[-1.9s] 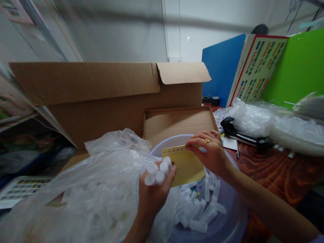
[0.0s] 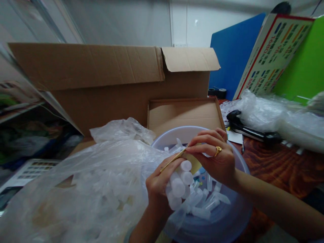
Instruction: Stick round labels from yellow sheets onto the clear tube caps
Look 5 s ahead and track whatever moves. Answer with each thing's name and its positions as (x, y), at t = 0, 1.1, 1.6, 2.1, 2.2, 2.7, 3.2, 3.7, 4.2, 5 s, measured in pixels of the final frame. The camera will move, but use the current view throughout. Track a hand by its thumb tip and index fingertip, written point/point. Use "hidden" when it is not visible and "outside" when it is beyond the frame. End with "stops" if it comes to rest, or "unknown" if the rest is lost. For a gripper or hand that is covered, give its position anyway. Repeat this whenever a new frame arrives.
bunch of clear capped tubes: (179, 184) (176, 171) (173, 168) (177, 168) (178, 168) (178, 168) (177, 169) (177, 170) (176, 172) (175, 182)
left hand: (184, 171)/(185, 161) (180, 166)/(182, 157) (181, 161)/(181, 158) (179, 163)/(181, 154) (179, 163)/(181, 154) (180, 163)/(182, 153) (179, 164)/(180, 155) (179, 167)/(182, 157) (181, 165)/(183, 158) (183, 170)/(185, 162)
right hand: (189, 148)/(188, 153) (187, 146)/(186, 146) (189, 146)/(187, 149) (187, 152)/(187, 152) (187, 152)/(187, 153) (185, 154)/(186, 155) (190, 144)/(191, 140) (189, 144)/(190, 146) (190, 143)/(191, 146) (192, 143)/(190, 147)

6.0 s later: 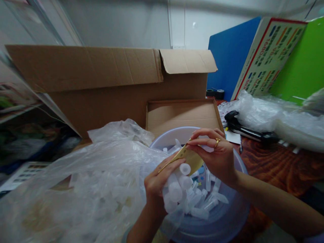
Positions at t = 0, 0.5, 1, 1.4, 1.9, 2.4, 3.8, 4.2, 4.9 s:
yellow label sheet: (189, 159) (189, 158) (189, 158) (189, 158) (189, 158) (187, 164) (184, 164) (186, 166) (188, 166)
bunch of clear capped tubes: (176, 187) (176, 187) (177, 187) (177, 187) (176, 183) (166, 169) (174, 167) (169, 170) (169, 171)
left hand: (182, 171)/(184, 162) (182, 170)/(184, 161) (183, 171)/(184, 161) (182, 170)/(184, 161) (183, 170)/(183, 161) (180, 161)/(177, 159) (179, 163)/(181, 156) (179, 161)/(179, 158) (182, 162)/(180, 159)
right hand: (189, 144)/(189, 146) (189, 144)/(188, 146) (189, 144)/(189, 146) (189, 142)/(189, 144) (192, 141)/(189, 144) (192, 146)/(190, 149) (180, 164)/(183, 152) (189, 143)/(189, 139) (189, 142)/(190, 145)

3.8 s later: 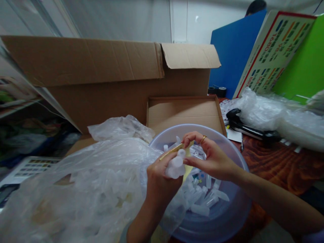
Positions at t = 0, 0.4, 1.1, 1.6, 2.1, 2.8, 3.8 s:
yellow label sheet: (186, 162) (188, 163) (189, 163) (189, 168) (189, 167) (188, 171) (186, 177)
bunch of clear capped tubes: (175, 165) (171, 167) (171, 168) (166, 159) (172, 163) (174, 159) (179, 165)
left hand: (181, 161)/(182, 154) (181, 158)/(181, 155) (183, 160)/(182, 157) (180, 157)/(179, 157) (182, 158)/(182, 159) (182, 159)/(182, 162) (184, 162)/(188, 160)
right hand: (182, 162)/(185, 150) (191, 140)/(191, 137) (191, 139)/(193, 143) (190, 145)/(193, 147) (191, 141)/(190, 141) (190, 148)/(193, 149) (184, 158)/(186, 156)

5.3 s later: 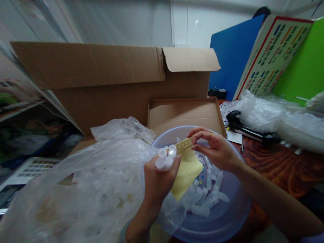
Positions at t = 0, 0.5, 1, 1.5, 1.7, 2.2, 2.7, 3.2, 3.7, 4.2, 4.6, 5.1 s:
yellow label sheet: (186, 169) (185, 176) (185, 170) (186, 167) (186, 167) (185, 173) (185, 182) (184, 181) (189, 190) (190, 199) (185, 200) (145, 186)
bunch of clear capped tubes: (166, 157) (174, 163) (174, 162) (167, 160) (166, 160) (172, 158) (177, 165) (178, 163) (167, 159) (168, 161) (155, 166) (109, 169)
left hand: (178, 157)/(177, 160) (180, 160)/(183, 158) (179, 161)/(181, 156) (178, 157)/(176, 159) (178, 158)/(176, 159) (180, 159)/(178, 166) (182, 162)/(182, 166) (180, 164)/(183, 161) (185, 165)/(181, 169) (186, 171)/(185, 159) (172, 174)/(172, 159) (133, 167)/(135, 156)
right hand: (190, 146)/(191, 147) (181, 162)/(183, 163) (185, 169)/(184, 142) (193, 138)/(191, 138) (194, 137)/(192, 139) (189, 150)/(191, 151) (181, 161)/(181, 163) (178, 167)/(178, 154) (177, 175)/(169, 150) (178, 198)/(170, 155) (153, 189)/(127, 171) (129, 200)/(114, 138)

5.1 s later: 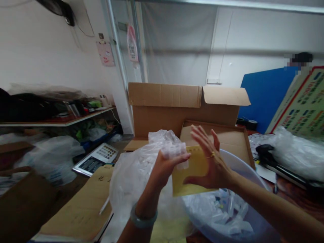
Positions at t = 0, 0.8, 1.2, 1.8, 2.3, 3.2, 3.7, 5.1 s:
yellow label sheet: (192, 171) (210, 155) (208, 161) (213, 181) (226, 185) (230, 189) (232, 190) (226, 194)
bunch of clear capped tubes: (175, 154) (162, 158) hidden hidden hidden hidden hidden hidden
left hand: (188, 157)/(187, 152) (171, 163)/(163, 154) (184, 147)/(180, 149) (202, 154)/(200, 153) (213, 170)/(213, 157) (213, 171)/(214, 165) (215, 170)/(216, 169) (220, 176)/(225, 179)
right hand: (185, 174)/(194, 136) (218, 149)/(215, 150) (220, 149)/(212, 152) (219, 165)/(216, 152) (227, 169)/(226, 154) (230, 166)/(229, 160) (232, 167)/(234, 164) (227, 172)/(227, 168)

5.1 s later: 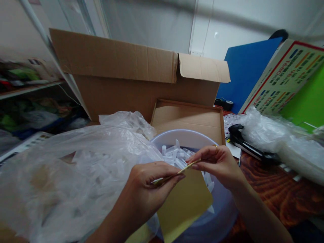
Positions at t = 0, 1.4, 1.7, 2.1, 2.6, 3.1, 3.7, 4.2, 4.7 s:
yellow label sheet: (184, 200) (191, 210) (187, 215) (190, 207) (188, 206) (188, 208) (191, 210) (193, 208) (185, 203)
left hand: (182, 175)/(187, 179) (186, 181)/(189, 182) (187, 182)/(190, 185) (189, 180)/(187, 174) (180, 175)/(185, 169) (180, 176)/(186, 174) (184, 179)/(194, 178) (187, 178)/(187, 172) (182, 176)/(189, 175)
right hand: (191, 169)/(192, 163) (192, 173)/(192, 172) (190, 182)/(188, 180) (198, 168)/(200, 172) (190, 173)/(190, 167) (189, 176)/(189, 171) (190, 185)/(191, 175) (195, 176)/(196, 171) (190, 180)/(190, 173)

